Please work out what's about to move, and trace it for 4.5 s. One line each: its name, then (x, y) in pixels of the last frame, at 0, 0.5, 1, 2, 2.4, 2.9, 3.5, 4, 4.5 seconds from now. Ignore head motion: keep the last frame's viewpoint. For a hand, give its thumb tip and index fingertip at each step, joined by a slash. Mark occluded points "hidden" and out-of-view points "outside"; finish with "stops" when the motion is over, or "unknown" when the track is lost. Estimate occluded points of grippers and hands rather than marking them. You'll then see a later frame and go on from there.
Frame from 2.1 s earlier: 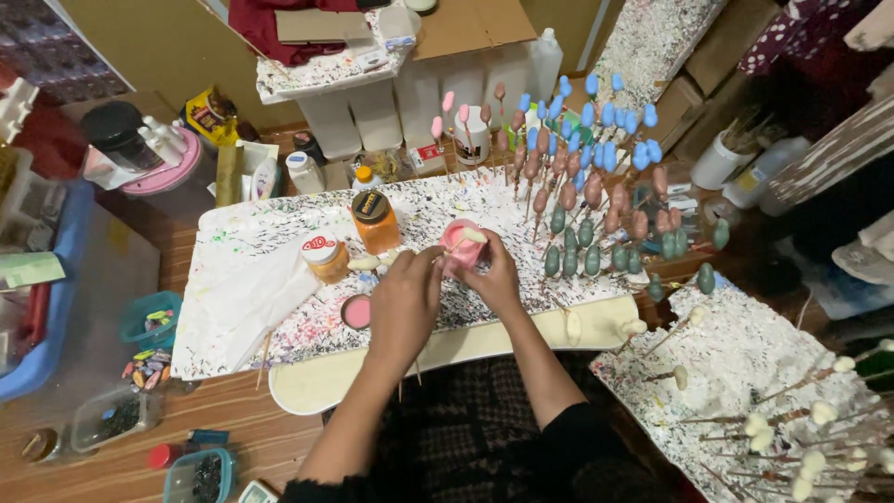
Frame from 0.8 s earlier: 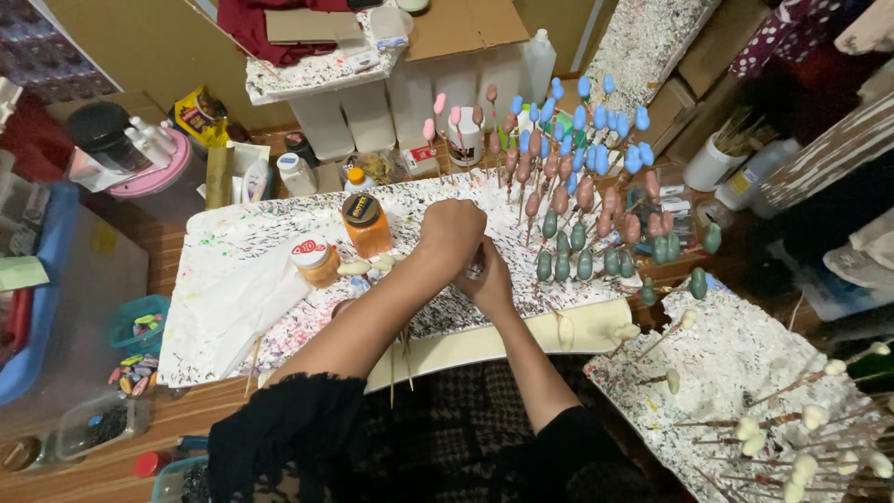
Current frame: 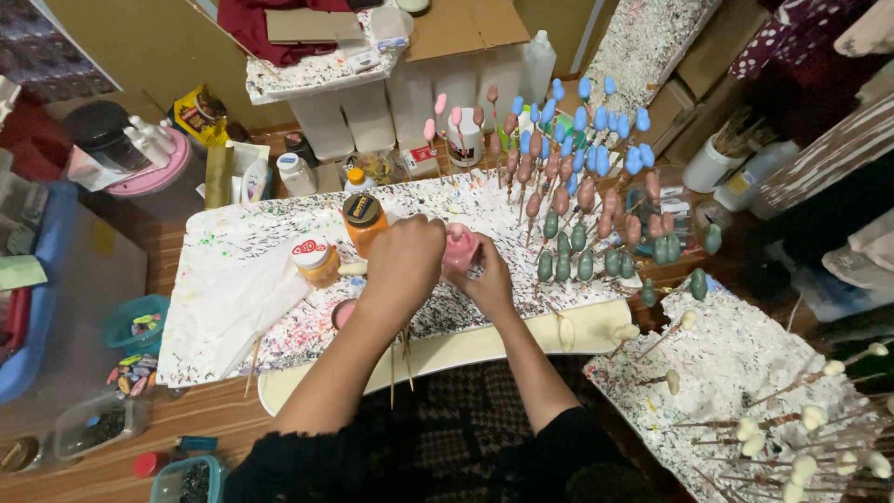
left hand: (427, 252)/(430, 243) (433, 275)/(435, 259) (434, 275)/(433, 260) (463, 236)/(461, 236) (429, 256)/(430, 250) (434, 272)/(431, 266) (437, 297)/(440, 276) (443, 299)/(446, 280) (438, 291)/(440, 277)

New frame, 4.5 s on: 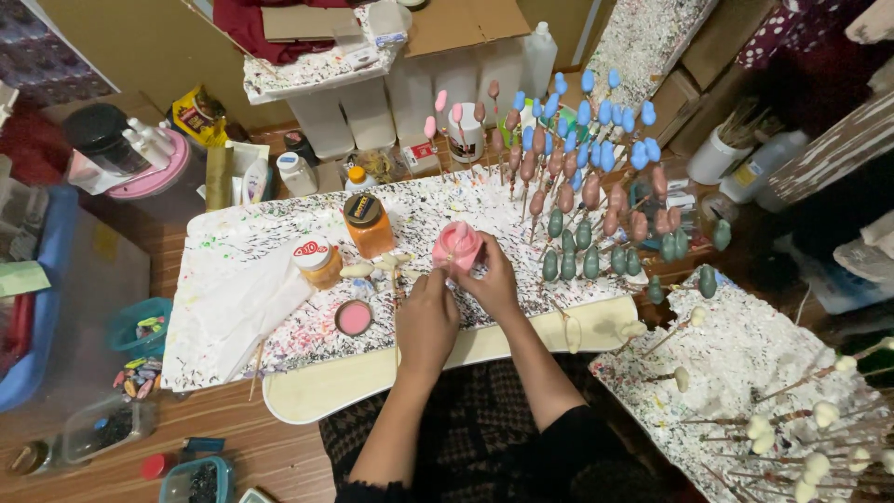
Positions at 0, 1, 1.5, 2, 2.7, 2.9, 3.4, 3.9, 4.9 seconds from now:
stick with oval piece, cream to pink: (460, 235) (461, 233) (457, 225) (458, 231) (455, 231) (449, 220) stops

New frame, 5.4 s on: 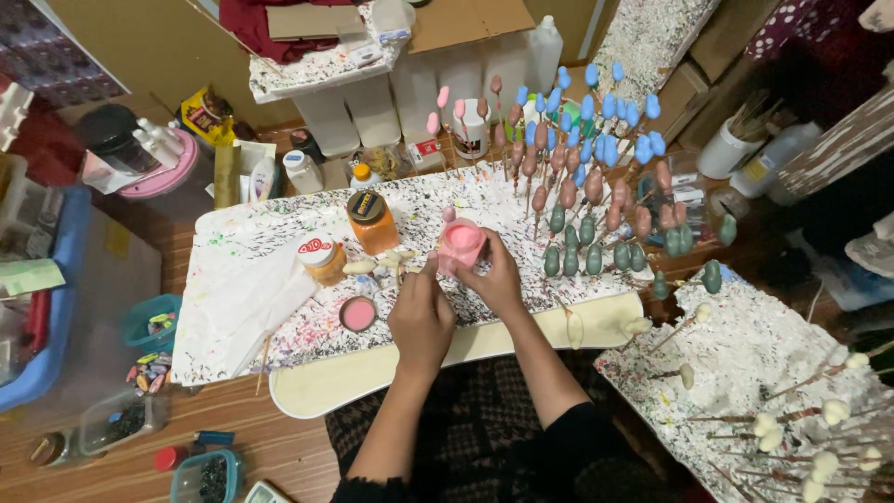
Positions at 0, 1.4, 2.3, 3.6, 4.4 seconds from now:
stick with oval piece, cream to pink: (448, 215) (451, 214) (460, 231) (448, 223) (457, 231)

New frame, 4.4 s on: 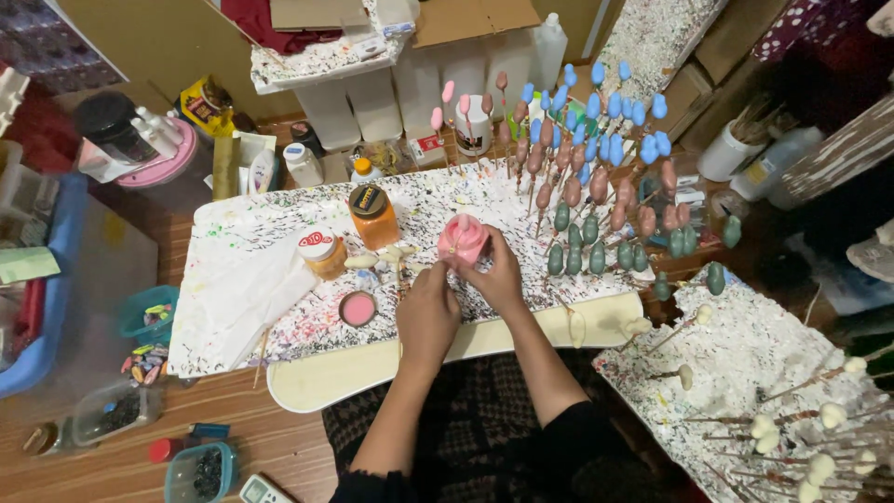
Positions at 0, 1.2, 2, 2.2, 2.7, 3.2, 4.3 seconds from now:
stick with oval piece, cream to pink: (461, 226) (462, 227) (461, 231) (459, 228) (456, 227) (457, 225) (470, 260)
left hand: (445, 288)/(445, 266) (442, 284)/(441, 272) (447, 291)/(447, 278) (446, 290)/(444, 281) (444, 289)/(441, 285) (441, 279)/(438, 260) (451, 272)/(452, 266)

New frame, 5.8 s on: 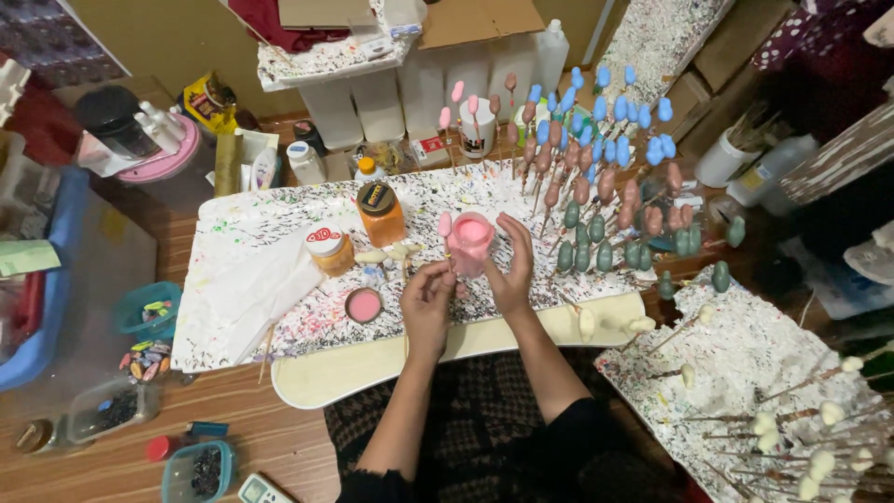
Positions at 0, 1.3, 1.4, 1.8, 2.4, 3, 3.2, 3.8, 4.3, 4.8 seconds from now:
stick with oval piece, cream to pink: (444, 225) (443, 243) (445, 242) (449, 240) (452, 239) (452, 238) (452, 238) (450, 234) stops
stick with cream oval piece: (369, 256) (382, 258) (382, 261) (350, 317) (346, 370) (354, 364) (353, 367) (344, 350) (362, 274) (370, 258)
left hand: (452, 276)/(453, 265) (398, 278)/(389, 267) (395, 280)/(392, 268) (385, 283)/(389, 273) (409, 304)/(408, 293) (414, 301)/(412, 289) (412, 302)/(410, 290) (389, 291)/(386, 277) (391, 279)/(389, 274) (390, 270)/(390, 270)
right hand: (486, 256)/(501, 220) (441, 278)/(444, 264) (443, 278)/(445, 265) (448, 278)/(447, 265) (452, 277)/(451, 262) (452, 277)/(452, 262) (453, 278)/(453, 263) (455, 272)/(446, 267) (454, 281)/(447, 267) (452, 271)/(444, 263)

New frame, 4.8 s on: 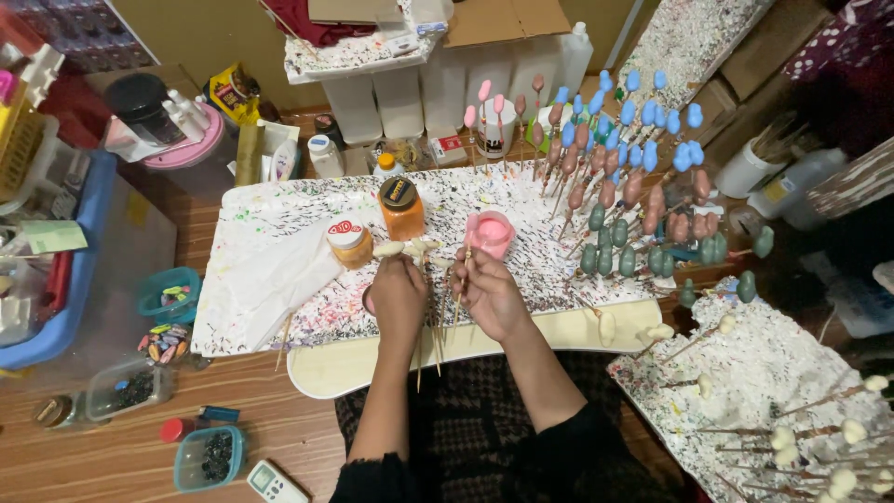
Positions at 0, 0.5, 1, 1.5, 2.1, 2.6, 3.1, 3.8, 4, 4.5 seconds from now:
pink paint jar: (490, 233) (490, 233) (490, 233) (489, 234) (516, 225) stops
stick with oval piece, cream to pink: (472, 224) (475, 225) (467, 237) (466, 218) (480, 131) (496, 129) (510, 135) stops
left hand: (407, 262)/(407, 261) (408, 271)/(406, 275) (452, 276)/(453, 261) (457, 245)/(454, 229) (501, 154)/(499, 149) (513, 159)/(512, 154) (516, 164)/(518, 159) stops
right hand: (469, 265)/(462, 257) (463, 261)/(461, 249) (461, 263)/(468, 245) (477, 259)/(514, 215) (499, 244)/(542, 215) stops

